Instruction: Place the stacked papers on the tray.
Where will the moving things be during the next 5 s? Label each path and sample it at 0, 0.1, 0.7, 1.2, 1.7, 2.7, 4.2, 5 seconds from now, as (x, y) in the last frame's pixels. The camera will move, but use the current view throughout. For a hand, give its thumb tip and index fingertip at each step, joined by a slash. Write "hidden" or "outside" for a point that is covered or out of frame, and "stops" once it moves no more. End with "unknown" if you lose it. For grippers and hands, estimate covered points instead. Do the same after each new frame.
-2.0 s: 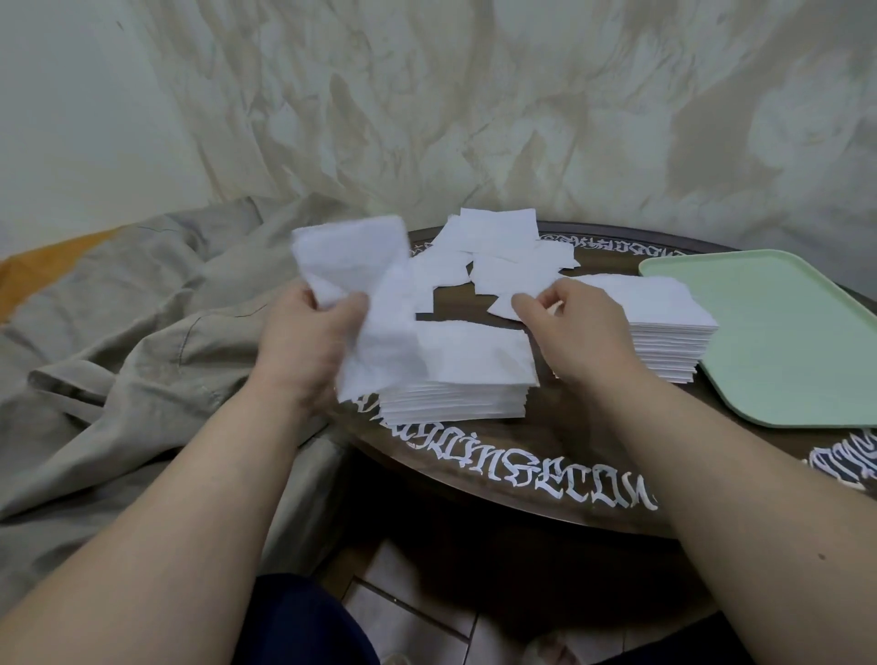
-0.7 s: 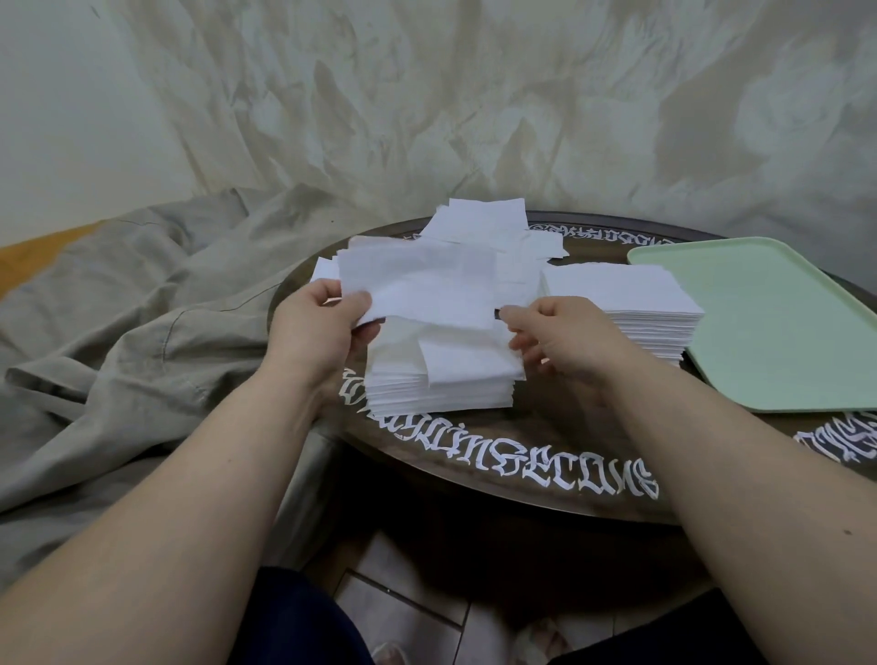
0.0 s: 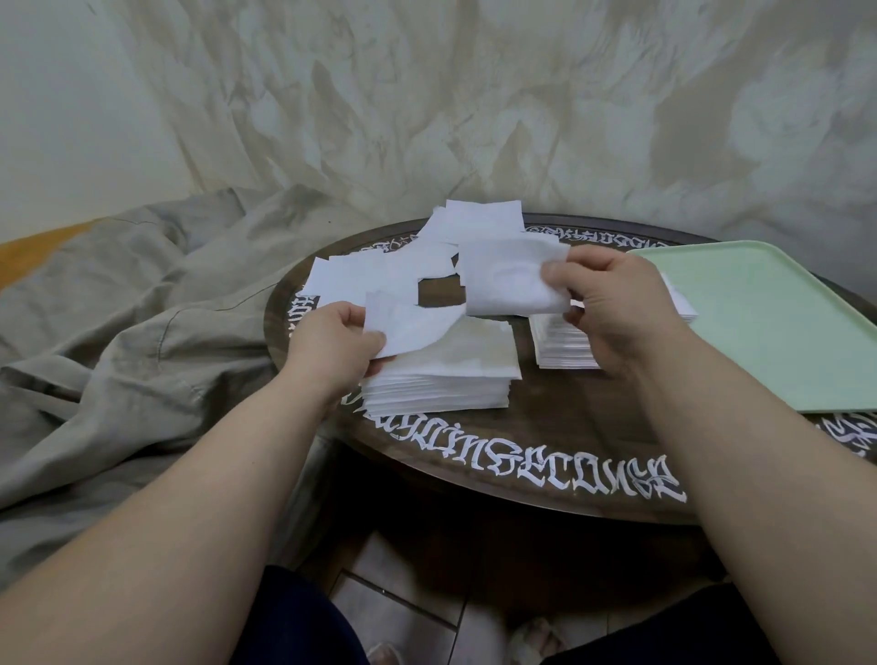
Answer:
white paper napkin: (408, 324) (410, 332) (440, 293) (426, 338) (426, 309) (427, 332) (428, 341) (437, 308)
white paper napkin: (513, 276) (509, 273) (438, 351) (438, 351) (438, 351) hidden hidden hidden
left hand: (381, 334)/(383, 326) (383, 320)/(367, 309) (401, 278)/(393, 274) (385, 317)/(373, 317) (374, 313)/(366, 304) (363, 371)/(367, 352) (381, 375)/(381, 366) (374, 319)/(381, 312)
right hand: (540, 275)/(543, 269) (537, 274)/(540, 267) (494, 320)/(492, 309) (460, 384)/(470, 356) (501, 300)/(488, 298) (488, 355)/(484, 344) (472, 363)/(470, 358) (495, 313)/(494, 314)

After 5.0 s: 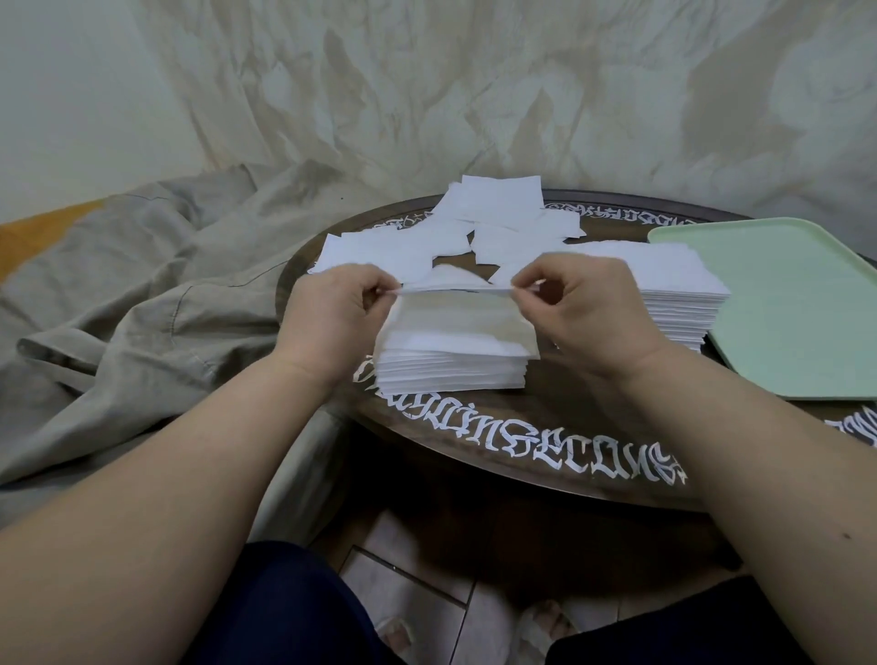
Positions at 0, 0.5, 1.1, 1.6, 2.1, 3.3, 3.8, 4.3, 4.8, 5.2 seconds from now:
white paper napkin: (452, 284) (455, 318) (455, 317) (460, 309) (456, 314) (458, 311) (451, 287) (450, 317) stops
left hand: (387, 294)/(394, 288) (386, 336)/(394, 332) (398, 347)/(397, 342) (400, 331)/(401, 317) (388, 335)/(400, 325) (413, 344)/(411, 322) (382, 310)/(388, 302) (394, 360)/(397, 343) (400, 355)/(395, 336) (406, 352)/(396, 337)
right hand: (513, 289)/(512, 290) (512, 341)/(510, 347) (508, 334)/(510, 339) (517, 320)/(515, 321) (512, 336)/(512, 340) (517, 316)/(521, 321) (520, 293)/(518, 290) (510, 334)/(509, 334) (508, 331)/(511, 333) (513, 318)/(513, 327)

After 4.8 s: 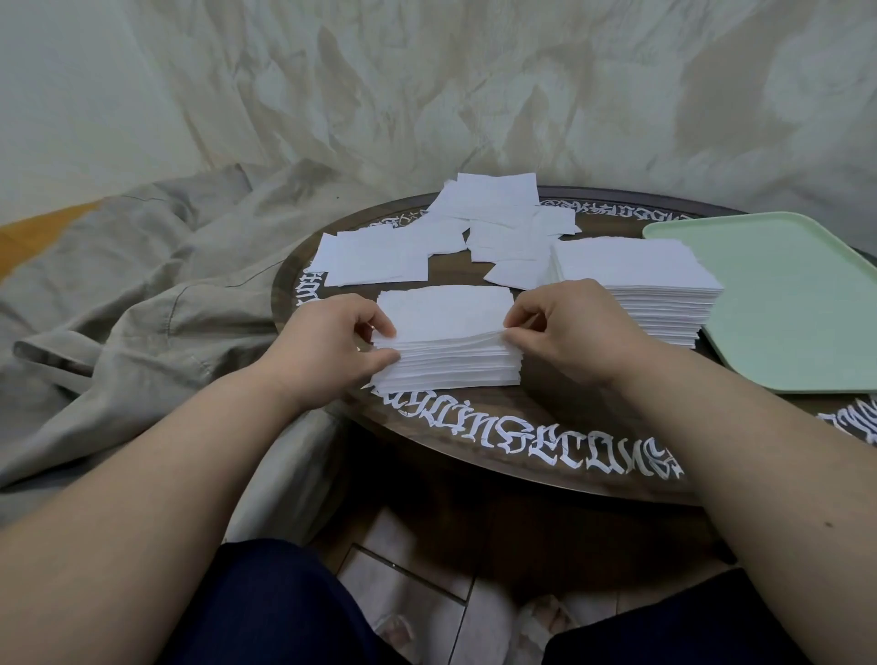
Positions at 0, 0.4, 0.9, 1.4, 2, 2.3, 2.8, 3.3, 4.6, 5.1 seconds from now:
left hand: (395, 353)/(390, 335) (401, 350)/(391, 335) (384, 339)/(383, 334) (400, 355)/(379, 341) (397, 358)/(378, 351) (395, 358)/(375, 356) (395, 358)/(375, 358) (394, 359)/(380, 362) (393, 373)/(373, 362) (395, 336)/(379, 343)
right hand: (503, 328)/(505, 330) (507, 315)/(508, 324) (504, 325)/(502, 327) (495, 338)/(509, 328) (503, 333)/(503, 328) (495, 343)/(492, 331) (497, 347)/(492, 333) (499, 353)/(496, 344) (496, 351)/(520, 343) (486, 339)/(514, 342)

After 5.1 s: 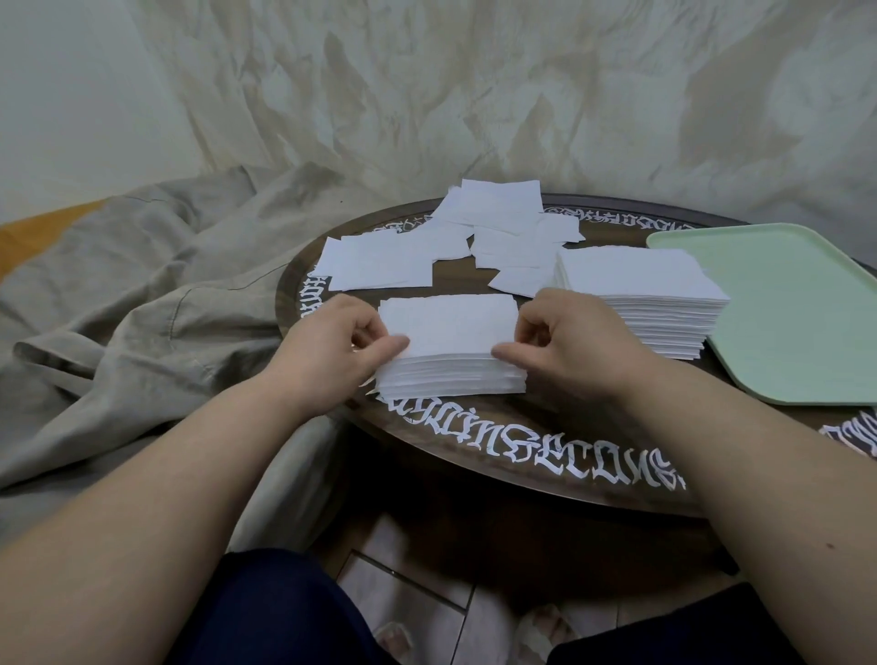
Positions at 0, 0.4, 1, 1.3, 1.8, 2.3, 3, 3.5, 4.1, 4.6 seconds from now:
bunch of white paper napkins: (514, 234) (514, 234) (514, 234) (514, 234) (514, 234) (514, 234) (499, 241) (418, 230) (402, 248) (345, 206)
loose white paper napkins: (492, 200) (492, 200) (492, 200) (492, 200) (492, 200) (492, 200) (492, 200) (441, 194) (448, 197) (419, 205)
left hand: (402, 342)/(386, 349) (415, 350)/(425, 319) (414, 353)/(417, 314) (405, 318)/(406, 282) (428, 249)/(426, 219) (419, 274)/(411, 255) (415, 271)/(411, 245) (413, 188)/(433, 214) (388, 249)/(398, 232) (333, 218)/(340, 192)
right hand: (493, 347)/(521, 350) (495, 346)/(489, 339) (462, 380)/(474, 317) (457, 319)/(468, 271) (454, 254)/(479, 223) (446, 271)/(468, 254) (499, 264)/(492, 265) (425, 242)/(422, 251) (456, 233)/(452, 214) (405, 236)/(417, 211)

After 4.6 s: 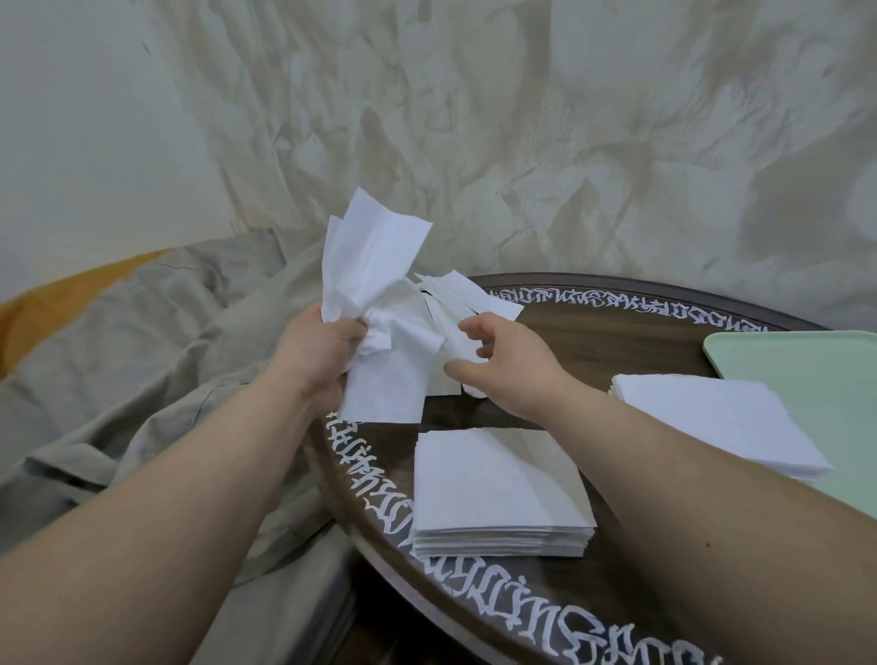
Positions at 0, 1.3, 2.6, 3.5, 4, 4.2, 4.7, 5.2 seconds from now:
bunch of white paper napkins: (380, 308) (374, 384) (408, 369) (485, 404) (467, 390) (509, 427) (508, 452) (515, 458)
left hand: (368, 336)/(378, 311) (364, 442)/(373, 405) (407, 433)/(398, 429) (431, 427)/(440, 464) (408, 417)/(405, 427) (456, 436)/(453, 433) (442, 474)/(434, 448) (460, 510)/(468, 496)
right hand: (447, 359)/(458, 323) (551, 506)/(522, 480) (572, 435)/(591, 429) (561, 467)/(558, 481) (585, 415)/(582, 442) (563, 451)/(559, 449) (588, 478)/(594, 440) (610, 511)/(608, 517)

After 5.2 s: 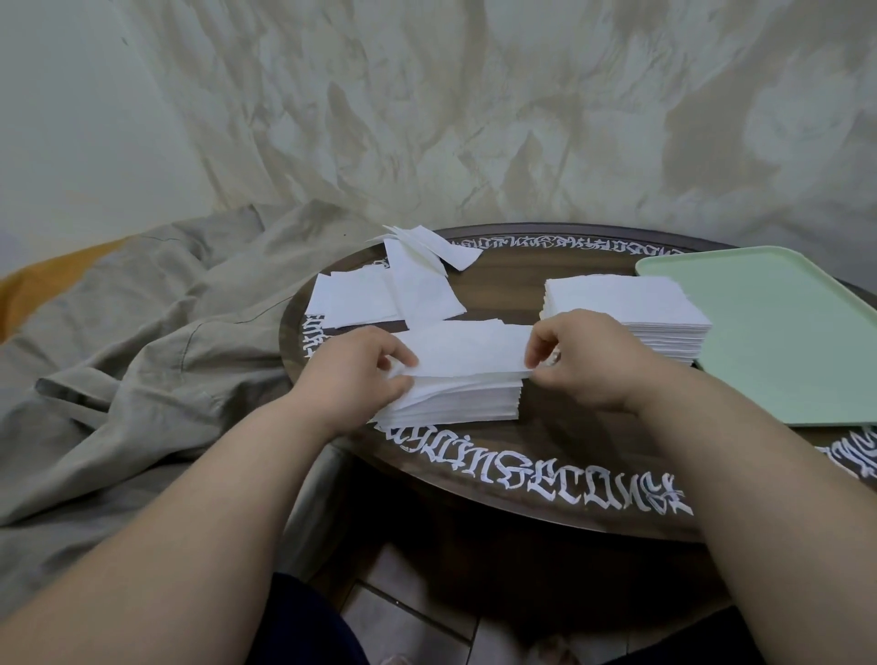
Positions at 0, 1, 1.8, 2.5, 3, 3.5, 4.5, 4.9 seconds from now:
bunch of white paper napkins: (463, 351) (444, 351) (443, 354) (442, 356) (443, 356) (441, 348) (447, 326) (447, 353)
left hand: (411, 379)/(417, 366) (381, 377)/(388, 378) (392, 397)/(388, 384) (388, 400)/(378, 389) (396, 402)/(390, 384) (385, 370)/(388, 374) (389, 353)/(392, 346) (408, 409)/(398, 385)
right hand: (531, 365)/(527, 366) (509, 350)/(503, 351) (509, 355)/(503, 356) (505, 362)/(498, 364) (503, 364)/(498, 369) (475, 359)/(479, 352) (515, 318)/(508, 317) (510, 350)/(503, 353)

